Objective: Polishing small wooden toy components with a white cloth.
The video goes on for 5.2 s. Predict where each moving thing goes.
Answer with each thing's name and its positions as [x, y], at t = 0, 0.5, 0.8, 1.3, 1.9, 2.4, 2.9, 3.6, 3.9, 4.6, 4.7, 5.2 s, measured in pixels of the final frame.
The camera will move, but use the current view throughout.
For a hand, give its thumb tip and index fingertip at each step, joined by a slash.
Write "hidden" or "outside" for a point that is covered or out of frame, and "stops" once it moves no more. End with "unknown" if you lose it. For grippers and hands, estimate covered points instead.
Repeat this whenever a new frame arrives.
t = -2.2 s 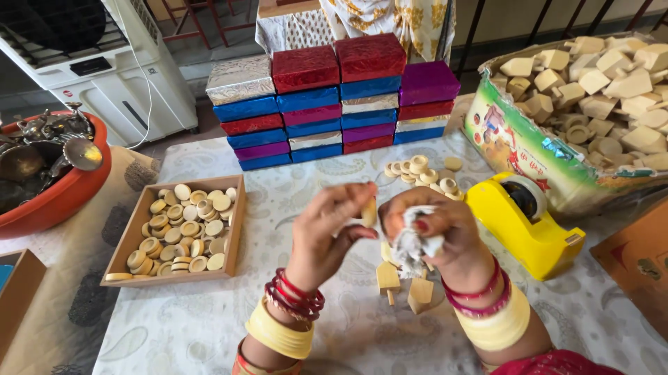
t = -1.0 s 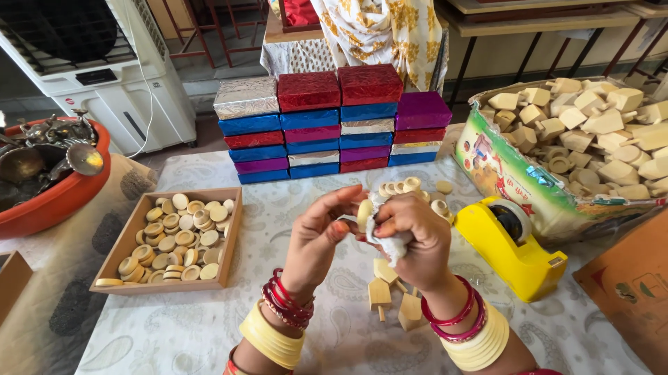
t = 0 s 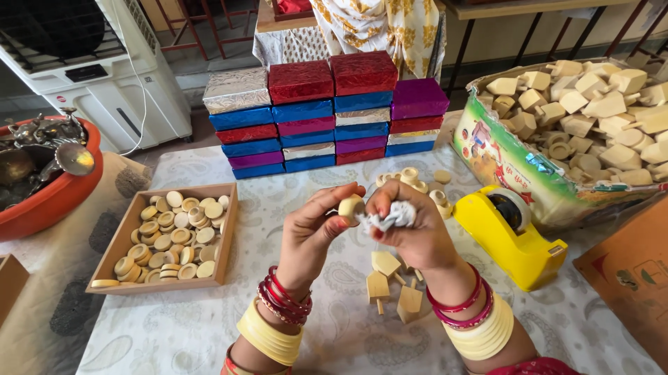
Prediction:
white cloth: [392, 217] [426, 202] [448, 182] [438, 191] [483, 166] [393, 210] [320, 210] [327, 202] [334, 216] [327, 245] [326, 235] [381, 204]
small round wooden disc: [351, 209] [396, 191] [438, 182] [430, 193] hidden hidden hidden hidden hidden hidden hidden hidden
wooden spinning top: [385, 262] [385, 262] [385, 262] [385, 262] [377, 271] [357, 224] [300, 219] [294, 217] [303, 219] [321, 253] [325, 261] [336, 227]
left hand: [349, 221]/[352, 186] [376, 226]/[367, 189] [390, 291]/[395, 250] [386, 292]/[385, 259] [386, 284]/[384, 264] [372, 231]/[362, 211] [294, 199]/[311, 195] [316, 211]/[321, 203] [295, 210]/[311, 200] [296, 246]/[297, 171] [285, 218]/[311, 178] [373, 233]/[365, 209]
right hand: [371, 232]/[382, 215] [393, 209]/[397, 176] [434, 191]/[444, 173] [426, 201]/[436, 185] [497, 163]/[487, 148] [393, 214]/[388, 195] [323, 233]/[321, 222] [334, 224]/[334, 217] [345, 227]/[342, 210] [326, 253]/[315, 227] [329, 252]/[322, 235] [385, 217]/[382, 193]

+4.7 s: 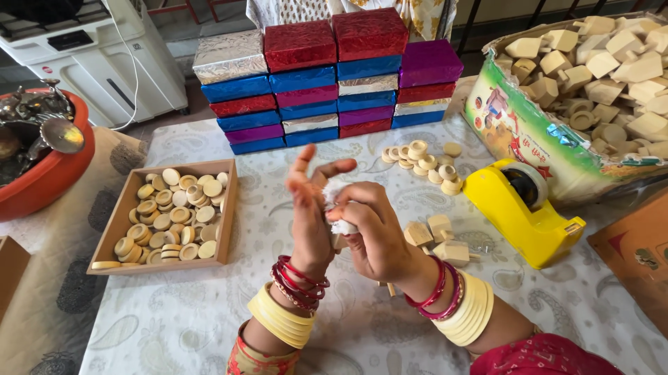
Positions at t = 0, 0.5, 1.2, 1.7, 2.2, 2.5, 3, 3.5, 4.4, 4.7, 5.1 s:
white cloth: [337, 208] [396, 174] [414, 186] [368, 203] [380, 195] [374, 202] [360, 218] [356, 220] [376, 213] [381, 212] [356, 223]
wooden spinning top: [339, 239] [374, 195] [381, 210] [347, 226] [352, 219] [316, 195] [324, 208] [329, 201] [340, 206] [346, 222] [334, 208]
left hand: [292, 190]/[319, 146] [389, 206]/[379, 179] [389, 212]/[381, 193] [318, 236]/[333, 197] [363, 233]/[358, 191] [290, 200]/[294, 166] [308, 232]/[306, 183] [325, 193]/[319, 179] [349, 230]/[349, 199] [355, 248]/[342, 196] [345, 216]/[335, 183]
right hand: [340, 226]/[332, 208] [401, 188]/[398, 162] [435, 173]/[413, 174] [380, 229]/[346, 191] [380, 211]/[377, 213] [391, 216]/[372, 172] [342, 225]/[352, 184] [359, 208]/[359, 179] [363, 226]/[373, 155] [367, 227]/[364, 157] [359, 222]/[345, 171]

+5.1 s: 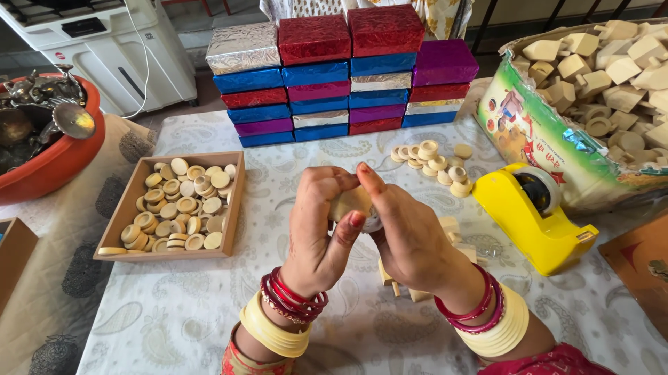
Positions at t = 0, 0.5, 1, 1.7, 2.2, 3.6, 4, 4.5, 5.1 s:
white cloth: [372, 222] [384, 213] [391, 229] [429, 216] [430, 224] [411, 227] [430, 220] [384, 226] [395, 246]
wooden spinning top: [352, 205] [356, 198] [362, 241] [397, 226] [403, 194] [391, 195] [394, 210] [368, 192] [376, 208]
left hand: [362, 214]/[352, 181] [370, 217]/[340, 160] [369, 269]/[369, 229] [405, 246]/[399, 201] [407, 260]/[378, 165] [381, 246]/[368, 162] [390, 238]/[378, 174] [374, 237]/[352, 164] [371, 238]/[377, 170]
right hand: [374, 221]/[365, 168] [382, 217]/[388, 156] [383, 250]/[352, 185] [412, 230]/[399, 171] [417, 208]/[443, 161] [415, 207]/[423, 176] [416, 231]/[426, 161] [386, 214]/[404, 178] [404, 228]/[375, 175]

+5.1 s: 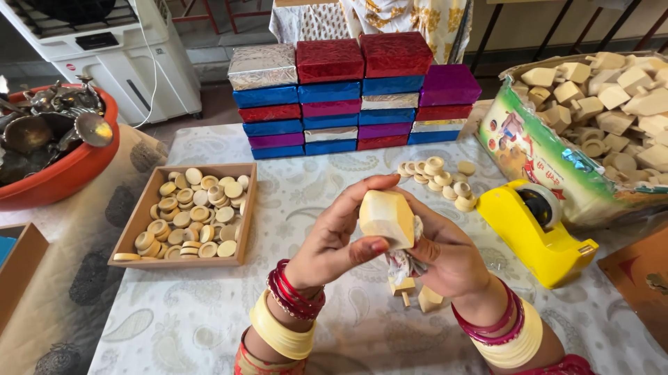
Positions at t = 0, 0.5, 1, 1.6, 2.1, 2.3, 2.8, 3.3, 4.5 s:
white cloth: [405, 255] [434, 216] [421, 213] [427, 197] [406, 217] [403, 217] [422, 202] [412, 206] [424, 201]
wooden spinning top: [386, 218] [371, 204] [393, 211] [374, 198] [384, 211] [377, 208] [393, 200] [386, 196] [366, 210]
left hand: [383, 247]/[388, 181] [382, 227]/[365, 161] [402, 239]/[381, 166] [377, 214]/[366, 166] [407, 245]/[383, 189] [400, 243]/[367, 184] [388, 216]/[382, 177] [396, 224]/[376, 168] [398, 307]/[409, 276]
right hand: [415, 237]/[384, 186] [428, 223]/[435, 180] [409, 227]/[404, 176] [413, 207]/[413, 170] [397, 227]/[402, 179] [389, 225]/[392, 179] [412, 219]/[406, 174] [392, 219]/[398, 171] [422, 206]/[417, 182]

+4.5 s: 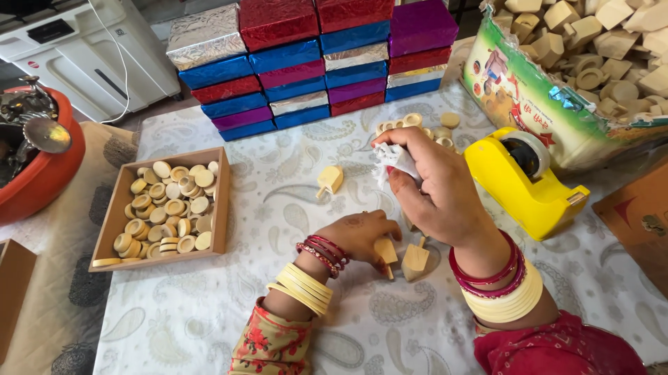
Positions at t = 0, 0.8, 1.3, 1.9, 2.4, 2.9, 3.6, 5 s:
white cloth: [394, 162] [369, 174] [389, 160] [368, 164] [354, 171] [382, 186] [411, 162] [381, 202]
wooden spinning top: [385, 252] [349, 181] [352, 180] [352, 175] [329, 160] [346, 177] [327, 161] [358, 211]
left hand: [385, 272]/[396, 239] [339, 200]/[332, 152] [338, 198]/[329, 154] [346, 191]/[347, 165] [344, 184]/[317, 135] [337, 198]/[324, 141] [322, 178]/[299, 141] [353, 204]/[353, 177]
right hand: [392, 169]/[383, 142] [360, 188]/[354, 131] [386, 174]/[374, 142] [364, 185]/[347, 139] [353, 178]/[357, 135] [360, 211]/[368, 130] [395, 183]/[409, 126] [397, 233]/[394, 176]

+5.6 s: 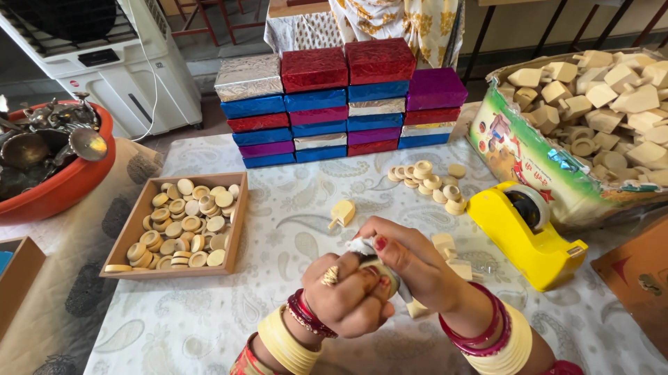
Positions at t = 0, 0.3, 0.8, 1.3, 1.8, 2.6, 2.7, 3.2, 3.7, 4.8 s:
white cloth: [364, 248] [380, 256] [378, 241] [391, 261] [402, 240] [419, 233] [414, 232] [394, 206] [381, 204] [349, 229]
wooden spinning top: [378, 275] [364, 265] [367, 243] [378, 255] [382, 240] [405, 234] [400, 232] [372, 214] [367, 211] [332, 226]
left hand: [399, 295]/[379, 288] [336, 279]/[345, 257] [368, 255]/[364, 248] [353, 252]/[367, 245] [371, 246]/[365, 227] [403, 241]/[408, 201] [402, 242]/[403, 200] [348, 205]/[368, 192] [377, 216]/[371, 192] [305, 210]/[320, 206]
right hand: [381, 244]/[361, 255] [395, 264]/[364, 233] [383, 258]/[375, 223] [415, 231]/[367, 221] [415, 237]/[390, 214] [439, 229]/[413, 193] [421, 236]/[407, 194] [405, 201]/[388, 181] [373, 213]/[381, 184] [345, 236]/[344, 201]

